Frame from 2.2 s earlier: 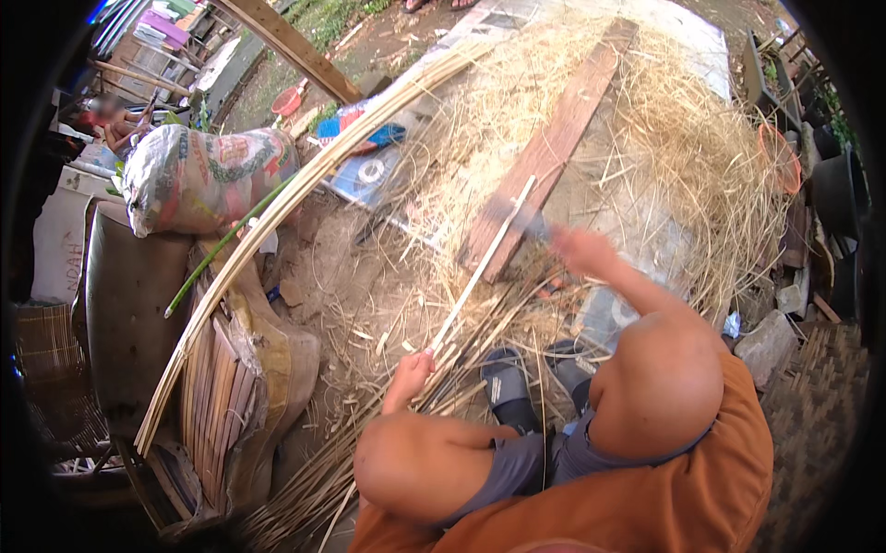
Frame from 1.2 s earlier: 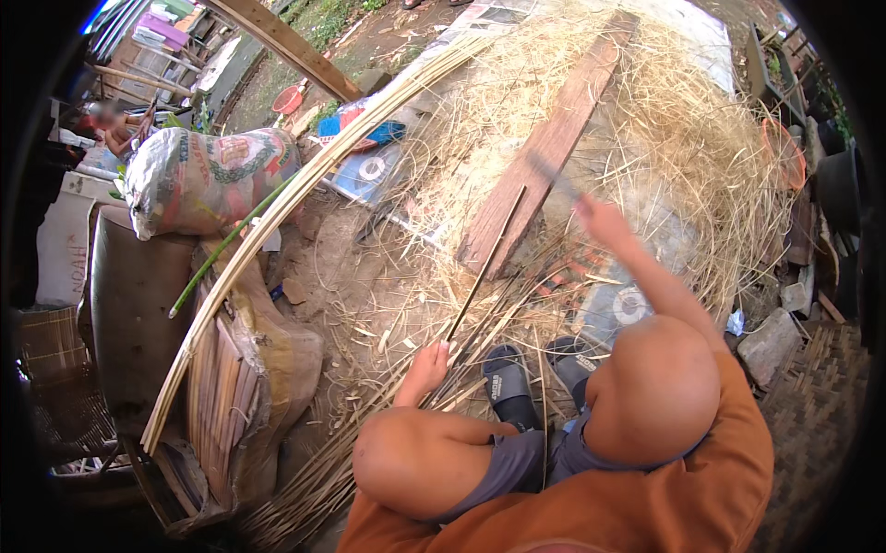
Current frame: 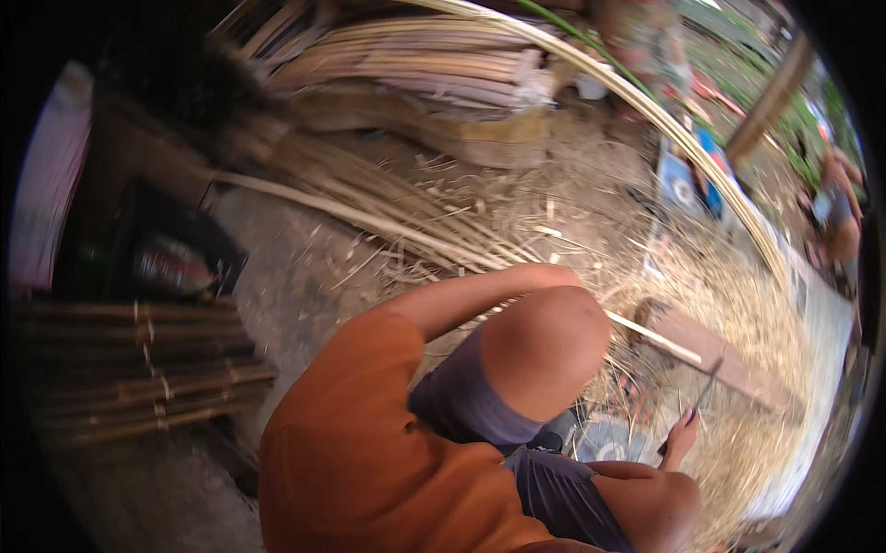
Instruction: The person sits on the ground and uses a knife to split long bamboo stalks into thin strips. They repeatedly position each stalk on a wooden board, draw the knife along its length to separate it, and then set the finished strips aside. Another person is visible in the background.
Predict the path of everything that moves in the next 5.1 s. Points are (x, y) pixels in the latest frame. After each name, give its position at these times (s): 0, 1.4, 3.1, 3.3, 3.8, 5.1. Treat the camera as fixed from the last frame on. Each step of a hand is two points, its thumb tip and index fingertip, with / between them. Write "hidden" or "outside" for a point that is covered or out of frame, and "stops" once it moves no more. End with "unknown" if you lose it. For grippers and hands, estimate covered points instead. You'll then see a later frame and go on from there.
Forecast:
tied bundle of tan bamboo strips: (152, 398) (112, 416) (85, 305) (80, 264) (75, 251) (113, 379)
left hand: (582, 309)/(570, 308) (117, 377)/(112, 415) (98, 273)/(88, 271) (101, 223)/(86, 248) (182, 232)/(148, 256) (102, 362)/(94, 378)
right hand: (691, 410)/(699, 409) (692, 226)/(689, 207) (676, 250)/(673, 212) (620, 223)/(606, 137) (415, 206)/(392, 123) (674, 211)/(677, 195)

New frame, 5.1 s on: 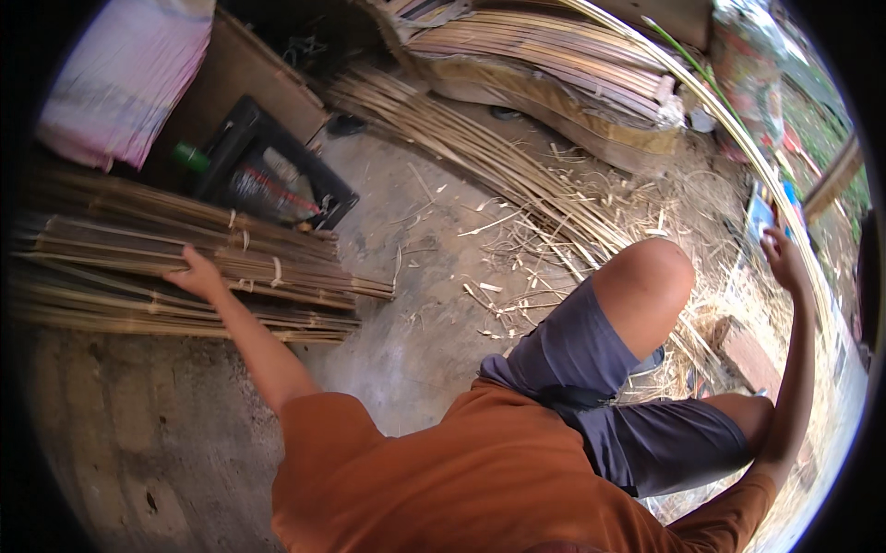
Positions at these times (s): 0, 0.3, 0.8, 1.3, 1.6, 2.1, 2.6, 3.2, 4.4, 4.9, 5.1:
tied bundle of tan bamboo strips: (194, 263) (167, 259) (157, 315) (157, 315) (157, 315) (157, 315) (157, 315) hidden hidden hidden hidden
tied bundle of dark-backed pale bamboo strips: (187, 232) (187, 232) (187, 232) (187, 232) (158, 247) (194, 211) outside (812, 110) hidden hidden hidden
left hand: (187, 242)/(166, 257) (187, 244)/(167, 261) (166, 294)/(134, 333) (225, 244)/(205, 279) (225, 252)/(215, 276) (274, 192)/(272, 191) (678, 130)/(654, 106) unknown
right hand: (766, 242)/(769, 230) (749, 261)/(751, 248) (749, 267)/(751, 258) (745, 280)/(745, 270) (750, 287)/(750, 276) (754, 269)/(756, 255) unknown

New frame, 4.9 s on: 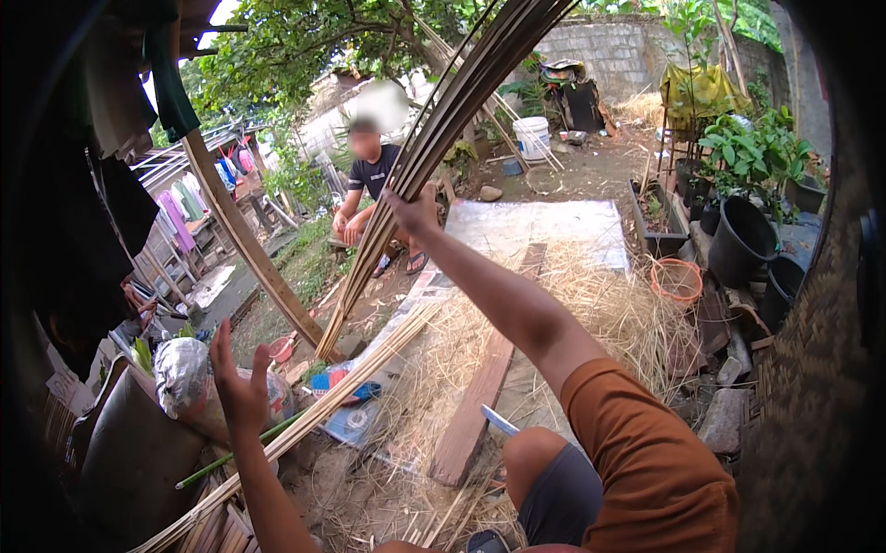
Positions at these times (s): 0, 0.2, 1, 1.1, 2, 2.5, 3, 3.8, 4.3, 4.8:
knife with wooden handle: (505, 424) (505, 424) (505, 424) (505, 424) (505, 424) (505, 424) (505, 424) (534, 431) (546, 416) (546, 416)
tied bundle of dark-backed pale bamboo strips: (443, 124) (398, 160) (422, 186) (454, 170) (390, 296) (455, 333) (476, 346) (453, 388) stops
bunch of loose thin bamboo strips: (416, 522) (416, 522) (416, 522) (416, 522) (416, 522) (416, 522) (416, 522) (416, 522) outside outside
left hand: (265, 345)/(228, 316) (253, 377)/(216, 346) (317, 460)/(303, 427) (324, 450)/(310, 419) (286, 439)/(272, 411) (392, 475)/(375, 465) (434, 453)/(415, 446) (383, 459)/(362, 444) outside outside
right hand: (386, 189)/(390, 193) (339, 223)/(348, 223) (366, 234)/(383, 230) (391, 232)/(404, 231) (483, 207)/(478, 211) (481, 255)/(478, 267) (526, 410)/(534, 400) (555, 455)/(554, 436) (550, 424)/(542, 414) (520, 420)/(507, 409)

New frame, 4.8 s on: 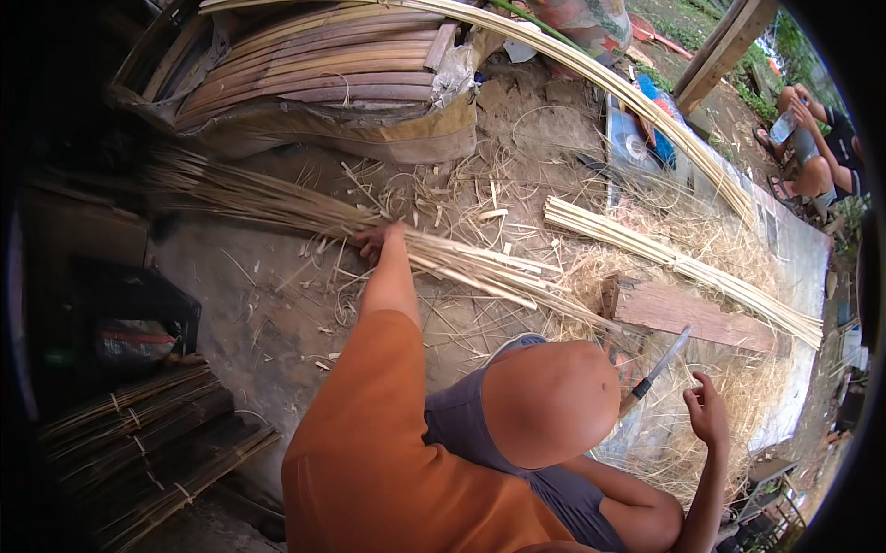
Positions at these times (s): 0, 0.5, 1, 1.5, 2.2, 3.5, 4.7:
bunch of loose thin bamboo strips: (381, 232) (404, 273) (387, 275) (544, 239) (656, 319) (760, 437) hidden
left hand: (414, 223)/(376, 249) (416, 267)/(398, 270) (477, 288)/(476, 290) (318, 224)/(347, 224) (536, 201)/(554, 200) (556, 253)/(583, 210) (540, 198)/(548, 157)
right hand: (693, 403)/(702, 382) (611, 336)/(617, 311) (491, 340)/(494, 324) (714, 324)/(715, 307) (729, 361)/(737, 365) (738, 415)/(743, 351) (807, 429)/(835, 350)

